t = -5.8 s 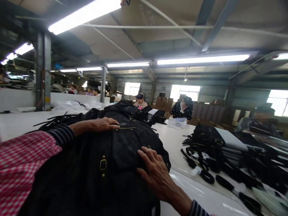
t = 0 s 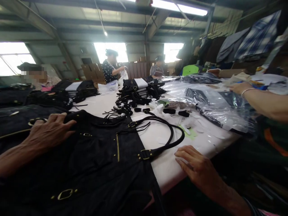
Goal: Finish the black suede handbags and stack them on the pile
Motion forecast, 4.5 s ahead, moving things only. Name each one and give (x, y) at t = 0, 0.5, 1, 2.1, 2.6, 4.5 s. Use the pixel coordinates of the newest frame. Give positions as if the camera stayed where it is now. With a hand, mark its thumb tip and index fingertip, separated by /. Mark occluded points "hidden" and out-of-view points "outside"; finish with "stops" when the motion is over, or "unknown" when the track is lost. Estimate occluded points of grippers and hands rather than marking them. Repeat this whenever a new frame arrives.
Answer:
black suede handbag with gold buckles: (97, 165) (97, 161) (91, 188) (114, 162) (103, 150) (115, 150)
left hand: (76, 123)/(74, 123) (169, 163)/(168, 148) (82, 127)/(77, 126) (105, 179)/(113, 167) (135, 110)/(132, 113) (125, 104)/(122, 104)
right hand: (177, 162)/(172, 160) (189, 149)/(182, 143) (186, 147)/(179, 141) (147, 136)/(142, 131) (142, 142)/(138, 145) (154, 137)/(156, 139)

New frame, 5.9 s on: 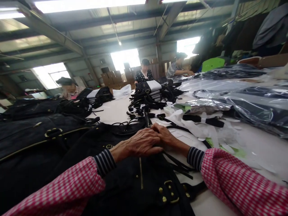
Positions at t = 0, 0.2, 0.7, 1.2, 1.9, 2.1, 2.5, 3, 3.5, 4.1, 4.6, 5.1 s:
black suede handbag with gold buckles: (126, 174) (125, 176) (125, 182) (123, 182) (116, 190) (118, 190) (118, 186) (118, 170) (119, 168) (119, 166) (120, 171) (120, 170)
left hand: (162, 152)/(160, 146) (155, 148)/(147, 149) (146, 155)/(142, 150) (151, 163)/(142, 158) (135, 155)/(130, 160) (134, 153)/(135, 154) (135, 149)/(137, 147) (139, 148)/(142, 145) (143, 149)/(142, 151) (142, 148)/(140, 151) (141, 149)/(140, 152) (141, 149)/(139, 154)
right hand: (152, 133)/(152, 132) (151, 140)/(151, 136) (151, 138)/(151, 138) (140, 145)/(138, 139) (144, 141)/(143, 142) (141, 141)/(141, 142) (143, 140)/(140, 139) (144, 150)/(141, 140) (175, 147)/(170, 145) (225, 165)/(219, 167) (238, 156)/(240, 159) (243, 158)/(238, 157)

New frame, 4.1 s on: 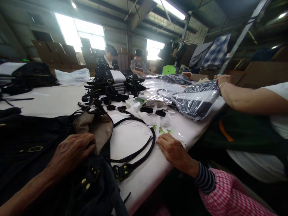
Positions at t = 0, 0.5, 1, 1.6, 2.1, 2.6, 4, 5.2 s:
black suede handbag with gold buckles: (54, 171) (56, 176) (54, 175) (51, 184) (55, 187) (51, 180) (49, 192) (61, 174)
small green label: (166, 132) (166, 132) (165, 132) (169, 134) (97, 133) hidden hidden hidden
left hand: (93, 143)/(91, 147) (92, 144)/(91, 147) (92, 144)/(89, 150) (89, 146)/(91, 151) (90, 149)/(93, 150) (89, 149)/(90, 151) (95, 132)/(93, 136) (96, 131)/(97, 132)
right hand: (161, 142)/(158, 145) (169, 135)/(170, 137) (171, 136)/(170, 136) (170, 135)/(172, 139) (98, 132)/(101, 135) (92, 137)/(94, 137) (97, 153)/(102, 157) (119, 109)/(118, 108)

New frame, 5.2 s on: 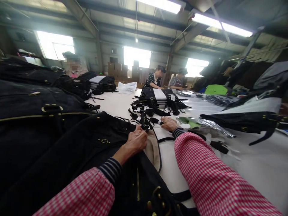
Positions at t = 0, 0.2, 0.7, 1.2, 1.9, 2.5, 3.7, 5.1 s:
black suede handbag with gold buckles: (115, 171) (115, 158) (117, 172) (117, 170) (117, 165) (117, 170) (111, 177) (112, 175)
bundled black shoulder strap: (158, 122) (159, 120) (173, 123) (175, 142) stops
right hand: (164, 124)/(162, 122) (162, 123)/(161, 120) (172, 126)/(174, 121) (262, 175)/(263, 179) (226, 164)/(227, 168) (250, 180)/(248, 190) (217, 206)/outside (198, 196)/(186, 181)

